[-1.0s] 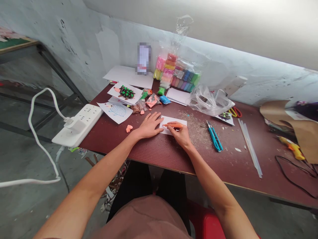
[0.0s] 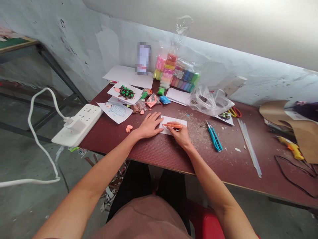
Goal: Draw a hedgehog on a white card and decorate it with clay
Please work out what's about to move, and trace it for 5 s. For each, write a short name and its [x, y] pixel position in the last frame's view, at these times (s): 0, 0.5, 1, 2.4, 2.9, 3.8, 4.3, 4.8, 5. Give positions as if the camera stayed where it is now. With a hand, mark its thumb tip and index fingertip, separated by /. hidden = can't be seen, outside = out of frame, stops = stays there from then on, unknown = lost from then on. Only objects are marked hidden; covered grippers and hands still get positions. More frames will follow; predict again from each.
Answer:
orange marker pen: [172, 125] [172, 126] [173, 126] [173, 126] [174, 127] [177, 128] [178, 128] [180, 128] [182, 126]
right hand: [166, 126]/[165, 125] [166, 126]/[165, 125] [166, 126]/[165, 125] [166, 127]/[164, 126] [168, 128]/[166, 126] [172, 128]/[169, 128] [173, 129]/[170, 128] [175, 128]/[172, 128] [176, 125]/[173, 125]

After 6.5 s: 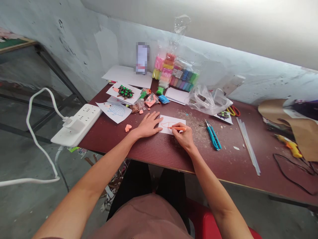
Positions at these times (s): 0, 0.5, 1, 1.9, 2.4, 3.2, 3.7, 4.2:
orange marker pen: [177, 128] [178, 127] [178, 128] [179, 128] [179, 129] [184, 131] [189, 131] [192, 129]
right hand: [173, 128]/[171, 130] [173, 128]/[171, 129] [173, 128]/[171, 129] [173, 128]/[171, 129] [173, 129]/[171, 130] [179, 131]/[176, 132] [185, 132]/[180, 132] [188, 131]/[185, 131]

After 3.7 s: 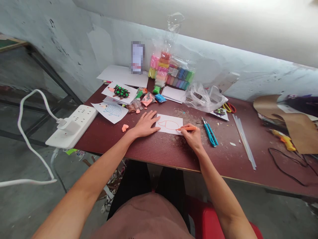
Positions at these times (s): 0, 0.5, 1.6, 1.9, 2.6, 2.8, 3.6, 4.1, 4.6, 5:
right hand: [182, 129]/[178, 130] [185, 128]/[182, 129] [184, 129]/[180, 131] [182, 130]/[178, 131] [178, 129]/[174, 130] [180, 129]/[176, 131] [184, 128]/[183, 129] stops

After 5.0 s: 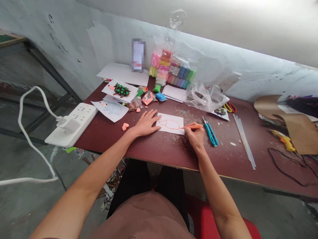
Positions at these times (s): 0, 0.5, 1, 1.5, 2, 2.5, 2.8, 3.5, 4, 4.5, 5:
orange marker pen: [191, 127] [192, 127] [182, 126] [180, 127] [180, 128] [178, 128] [178, 128] [178, 128] [183, 127] stops
right hand: [187, 128]/[185, 129] [187, 127]/[185, 128] [177, 126]/[174, 128] [174, 127]/[173, 129] [174, 127]/[172, 129] [173, 128]/[171, 129] [172, 128]/[170, 129] [173, 127]/[172, 129] [178, 127]/[176, 129] stops

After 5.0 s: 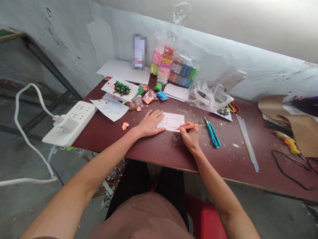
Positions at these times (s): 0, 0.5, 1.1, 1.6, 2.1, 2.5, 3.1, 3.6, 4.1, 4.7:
orange marker pen: [187, 127] [185, 115] [179, 120] stops
right hand: [181, 127]/[180, 129] [181, 114]/[177, 120] [175, 119]/[171, 120] [174, 120]/[172, 121] stops

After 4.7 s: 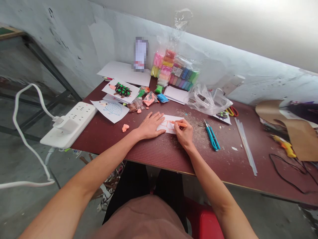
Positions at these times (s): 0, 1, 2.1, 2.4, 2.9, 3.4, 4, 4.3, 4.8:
right hand: [175, 122]/[173, 124] [177, 122]/[175, 124] [179, 122]/[177, 124] [178, 122]/[177, 124] [178, 123]/[177, 125] [180, 123]/[178, 124] stops

